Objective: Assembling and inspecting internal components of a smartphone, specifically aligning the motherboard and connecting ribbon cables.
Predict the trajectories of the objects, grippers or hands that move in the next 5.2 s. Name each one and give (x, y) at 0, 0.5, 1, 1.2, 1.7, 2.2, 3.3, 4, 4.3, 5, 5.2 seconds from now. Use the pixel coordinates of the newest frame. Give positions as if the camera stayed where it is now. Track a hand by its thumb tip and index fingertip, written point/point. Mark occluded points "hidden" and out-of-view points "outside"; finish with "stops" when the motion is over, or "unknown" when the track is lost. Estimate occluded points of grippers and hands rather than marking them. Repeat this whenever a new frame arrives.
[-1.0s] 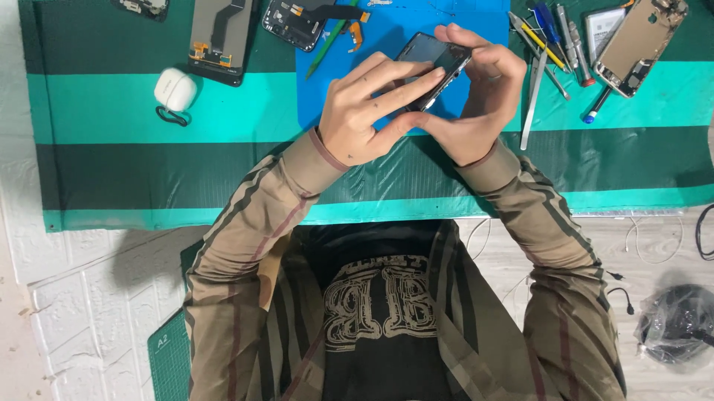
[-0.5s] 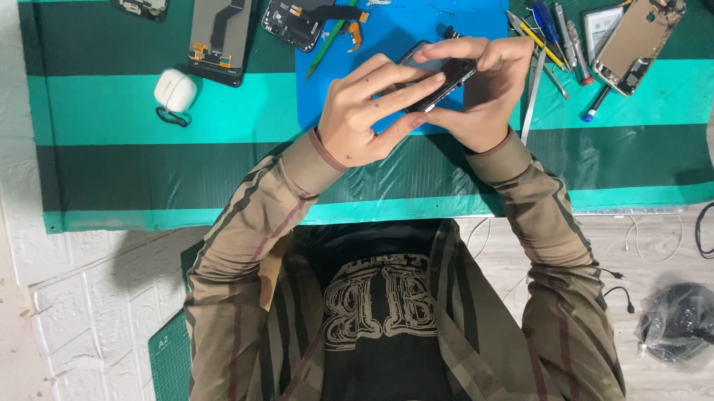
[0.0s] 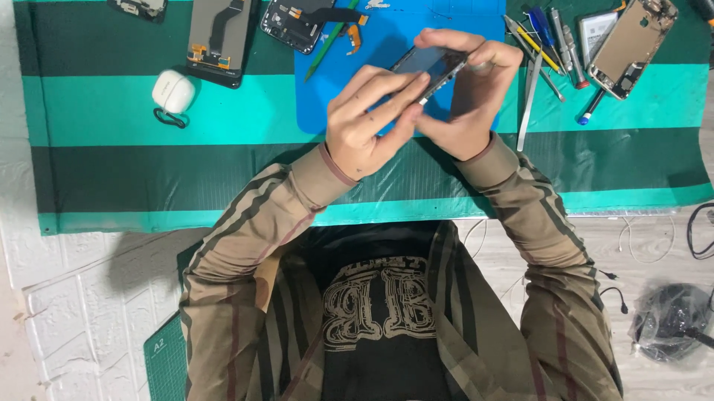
opened smartphone with exposed motherboard: (428, 74) (413, 95) (414, 92) (415, 93) (415, 95) (415, 101) (417, 108) (412, 94) (400, 85) (408, 79) (407, 79)
left hand: (422, 105)/(429, 81) (417, 140)/(435, 86) (422, 125)/(442, 95) (422, 124)/(441, 93) (417, 129)/(432, 89) (410, 149)/(428, 115) (415, 143)/(424, 120) (382, 65)/(374, 43) (330, 35)/(316, 8) (379, 60)/(352, 22) (373, 54)/(356, 26)
right hand: (407, 112)/(471, 66) (398, 145)/(442, 99) (392, 137)/(441, 102) (394, 142)/(437, 112) (390, 138)/(431, 100) (392, 158)/(424, 118) (388, 160)/(426, 123) (375, 130)/(413, 42) (408, 131)/(466, 29) (410, 118)/(480, 59) (406, 116)/(470, 61)

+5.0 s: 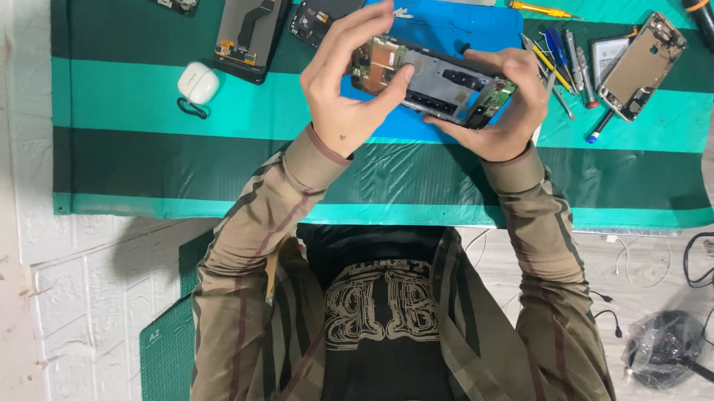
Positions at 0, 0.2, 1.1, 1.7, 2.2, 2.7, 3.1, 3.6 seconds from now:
opened smartphone with exposed motherboard: (433, 82) (431, 83) (469, 58) (474, 53) (468, 49) (458, 47) (455, 47) (451, 41)
left hand: (406, 62)/(387, 24) (399, 57)/(387, 28) (409, 96)/(375, 10) (410, 93)/(393, 35) (408, 86)/(394, 27) (403, 76)/(381, 20) (401, 74)/(379, 19) (398, 71)/(386, 19)
right hand: (429, 121)/(505, 67) (425, 120)/(495, 69) (461, 115)/(556, 32) (459, 109)/(556, 48) (455, 94)/(546, 46) (450, 88)/(539, 45) (449, 88)/(537, 44) (465, 70)/(516, 44)

